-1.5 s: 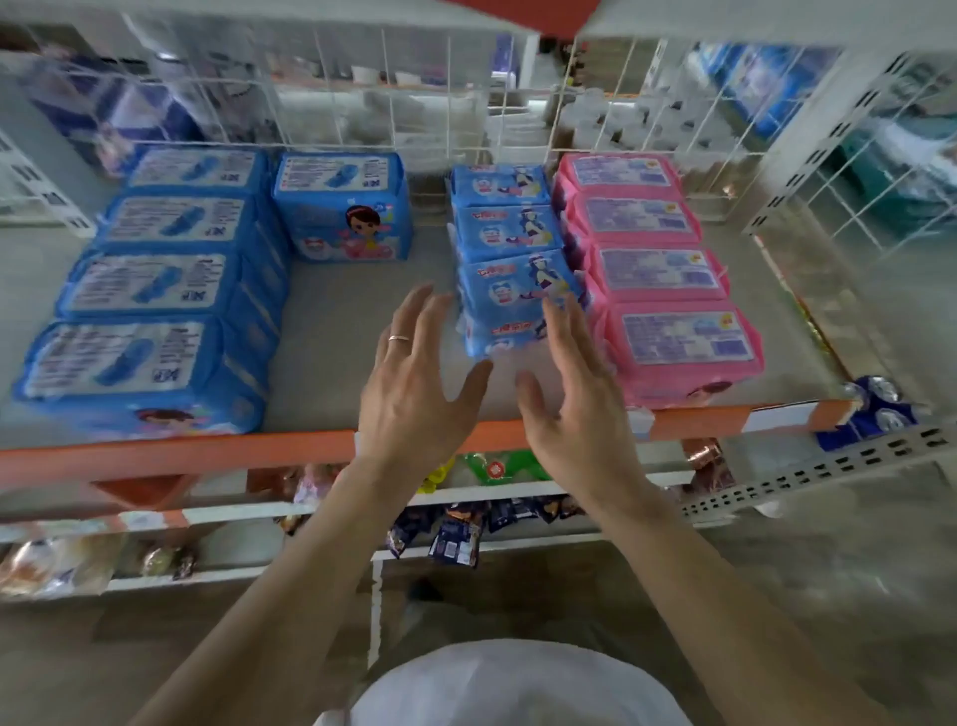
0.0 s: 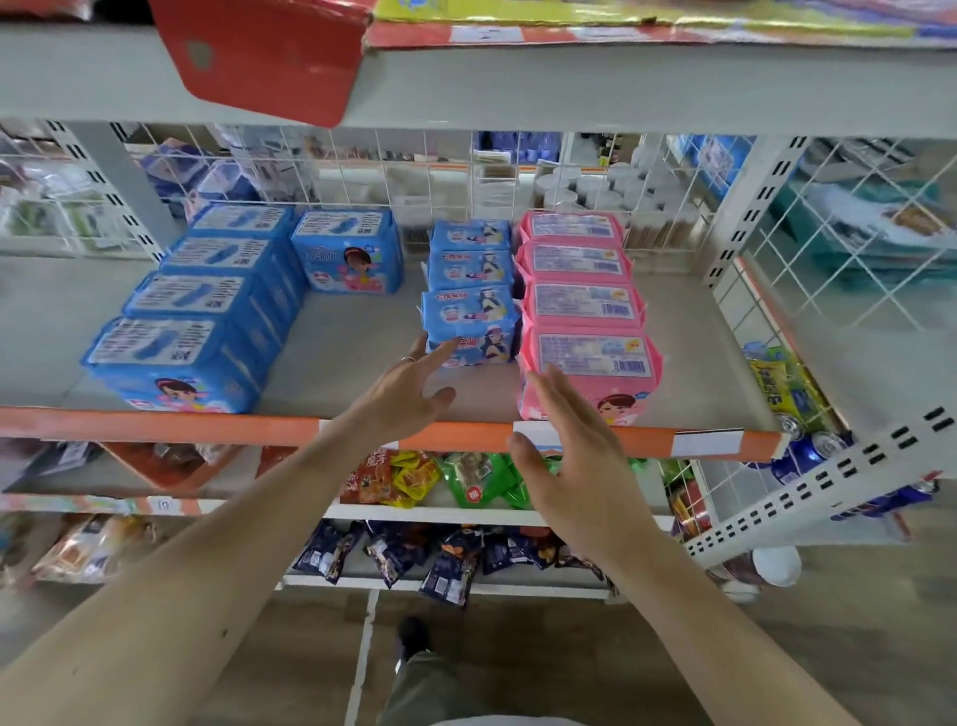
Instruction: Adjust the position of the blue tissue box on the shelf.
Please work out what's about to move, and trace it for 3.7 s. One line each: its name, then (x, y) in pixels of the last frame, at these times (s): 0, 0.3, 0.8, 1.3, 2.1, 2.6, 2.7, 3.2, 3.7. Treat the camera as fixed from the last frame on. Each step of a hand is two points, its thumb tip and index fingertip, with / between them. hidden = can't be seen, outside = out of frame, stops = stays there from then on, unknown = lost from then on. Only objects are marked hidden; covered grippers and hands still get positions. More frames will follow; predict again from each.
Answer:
left hand: (450, 393)/(456, 334) (441, 402)/(444, 344) (447, 392)/(407, 308) (448, 360)/(442, 269) (433, 334)/(417, 269) (477, 398)/(459, 324) (495, 425)/(477, 341) (579, 455)/(513, 303) (698, 174)/outside
right hand: (506, 432)/(528, 356) (512, 414)/(530, 345) (471, 332)/(491, 283) (463, 344)/(491, 259) (458, 329)/(490, 269) (510, 394)/(537, 316) (528, 411)/(556, 326) (637, 418)/(662, 275) (799, 90)/outside

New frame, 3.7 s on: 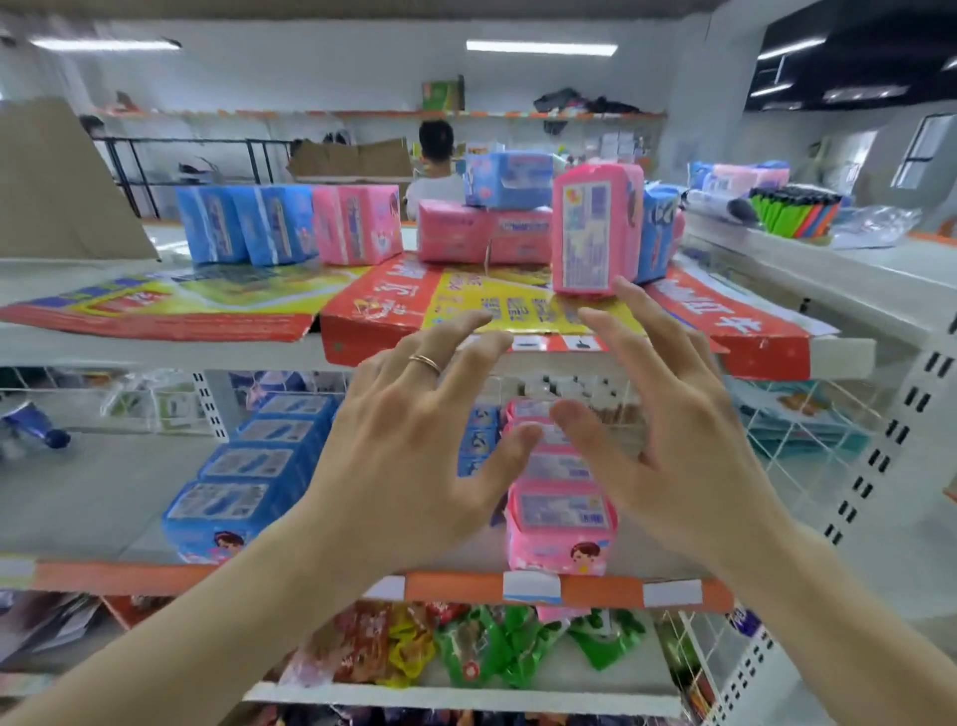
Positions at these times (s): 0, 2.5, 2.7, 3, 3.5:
pink tissue pack with cartoon girl: (595, 228) (435, 669) (502, 626) (528, 635) (570, 625)
right hand: (560, 399)/(579, 314) (454, 678)/(464, 603) (511, 625)/(518, 582) (536, 622)/(552, 586) (598, 635)/(590, 605)

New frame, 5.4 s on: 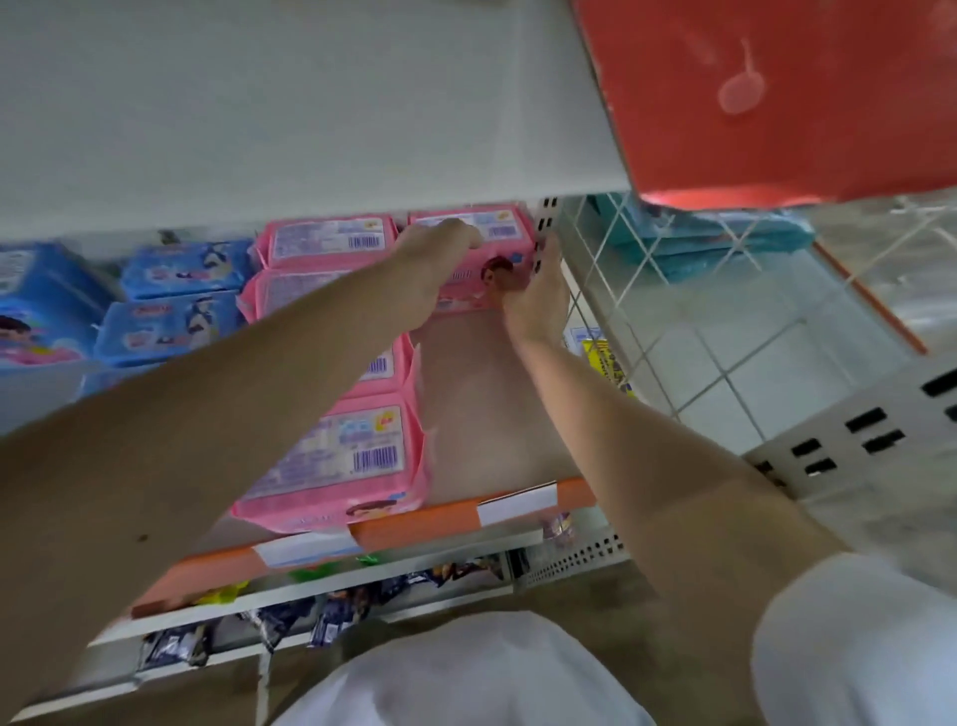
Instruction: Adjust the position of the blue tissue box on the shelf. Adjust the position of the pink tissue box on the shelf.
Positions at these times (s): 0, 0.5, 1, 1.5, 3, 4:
pink tissue pack with cartoon girl: (471, 254) (469, 243) (464, 273) stops
left hand: (472, 238)/(463, 240) (510, 271)/(505, 280) (476, 303)/(483, 306) (431, 538)/(428, 424) unknown
right hand: (507, 276)/(546, 228) (494, 278)/(515, 256) (503, 281)/(529, 248) (468, 405)/(482, 327) unknown

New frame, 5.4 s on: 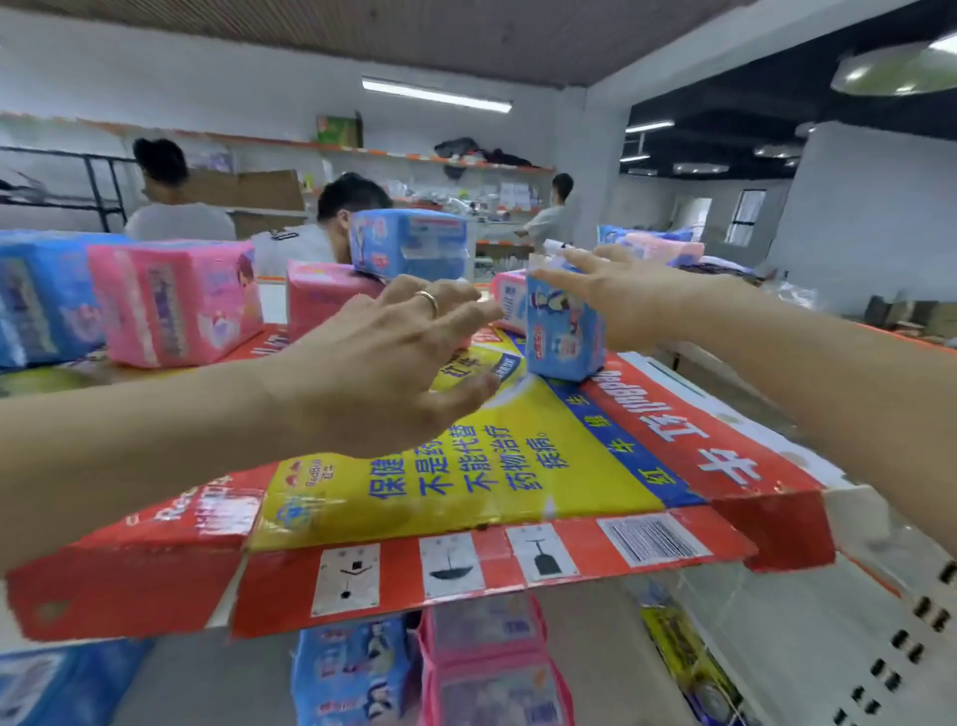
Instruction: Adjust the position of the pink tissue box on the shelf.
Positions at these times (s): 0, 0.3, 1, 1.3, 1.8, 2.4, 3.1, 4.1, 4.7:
small blue tissue pack: (564, 322) (563, 326) (540, 289) (484, 323) outside outside outside outside outside
left hand: (506, 373)/(507, 302) (464, 398)/(470, 308) (306, 376)/(300, 159) (319, 499)/(227, 160) unknown
right hand: (608, 321)/(532, 263) (591, 321)/(515, 249) (516, 371)/(576, 217) (399, 498)/(540, 246) unknown

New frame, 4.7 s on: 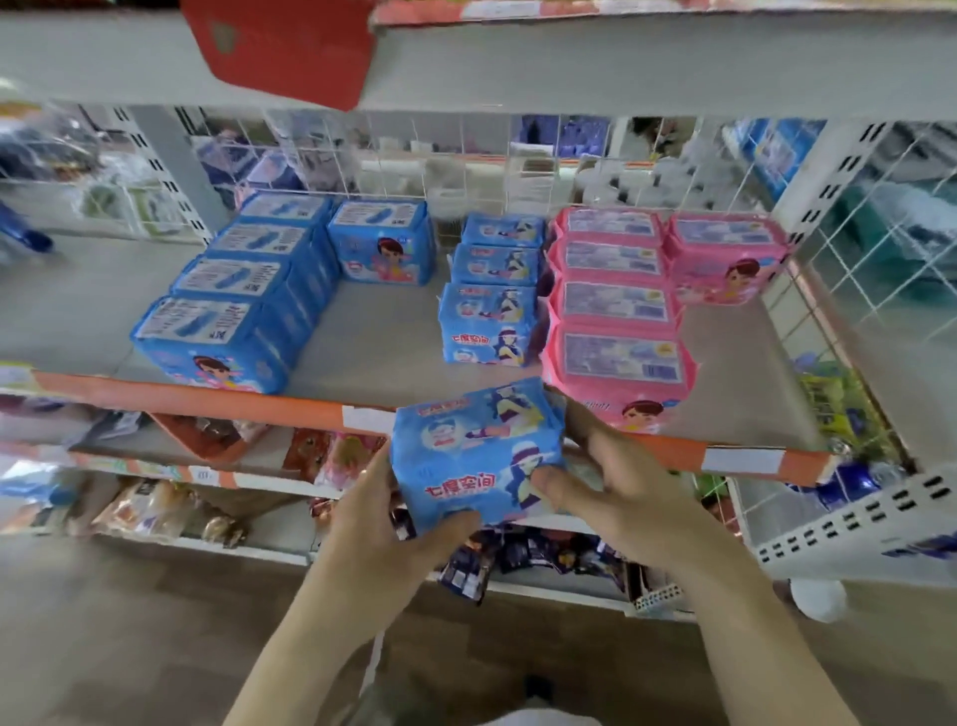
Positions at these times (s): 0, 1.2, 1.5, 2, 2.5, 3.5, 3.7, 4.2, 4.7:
small blue tissue pack: (478, 454) (477, 367) (481, 367) (484, 365) (478, 362) (483, 356) (484, 353) (485, 361) (487, 351)
left hand: (474, 521)/(450, 455) (459, 393)/(450, 355) (464, 391)/(454, 350) (465, 391)/(455, 355) (460, 391)/(449, 352) (467, 382)/(454, 351) (465, 379)/(454, 349) (471, 383)/(455, 346) (464, 374)/(456, 341)
right hand: (524, 468)/(517, 397) (475, 393)/(521, 348) (482, 394)/(529, 345) (473, 394)/(541, 352) (461, 404)/(528, 359) (463, 390)/(532, 347) (465, 386)/(533, 343) (479, 402)/(542, 356) (477, 392)/(538, 341)

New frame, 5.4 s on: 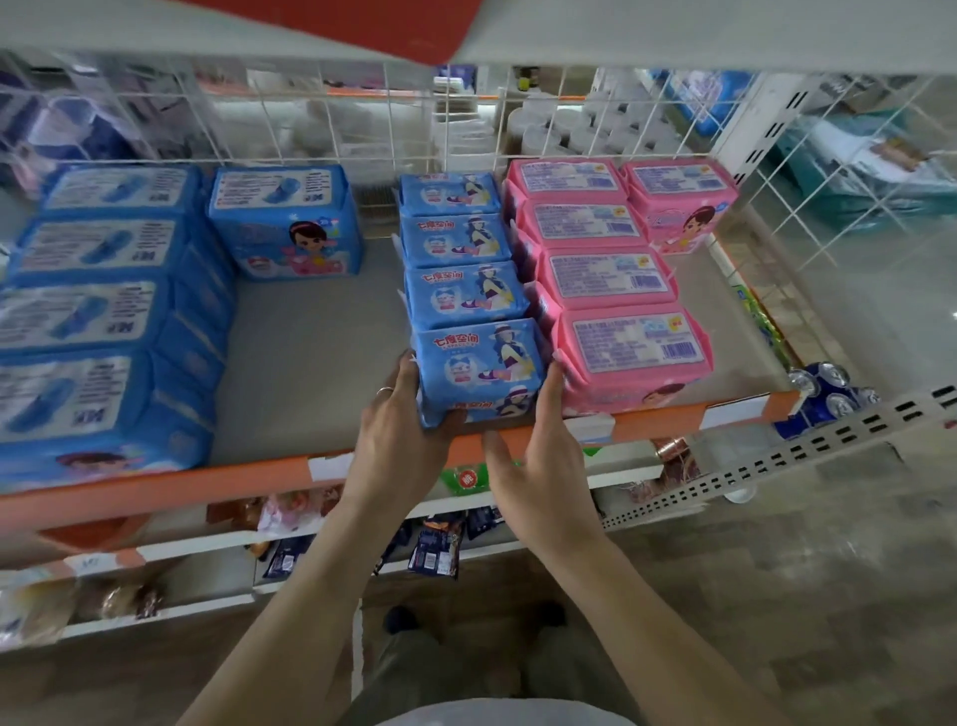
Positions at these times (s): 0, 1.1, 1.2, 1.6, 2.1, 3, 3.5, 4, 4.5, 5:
left hand: (464, 409)/(431, 360) outside/(368, 654) outside/(312, 699) outside outside outside/(383, 618) outside/(609, 524) outside/(416, 524) unknown
right hand: (486, 426)/(557, 349) (570, 720)/(554, 495) outside/(524, 518) outside outside outside/(613, 599) (791, 704)/(794, 482) outside/(729, 406) unknown

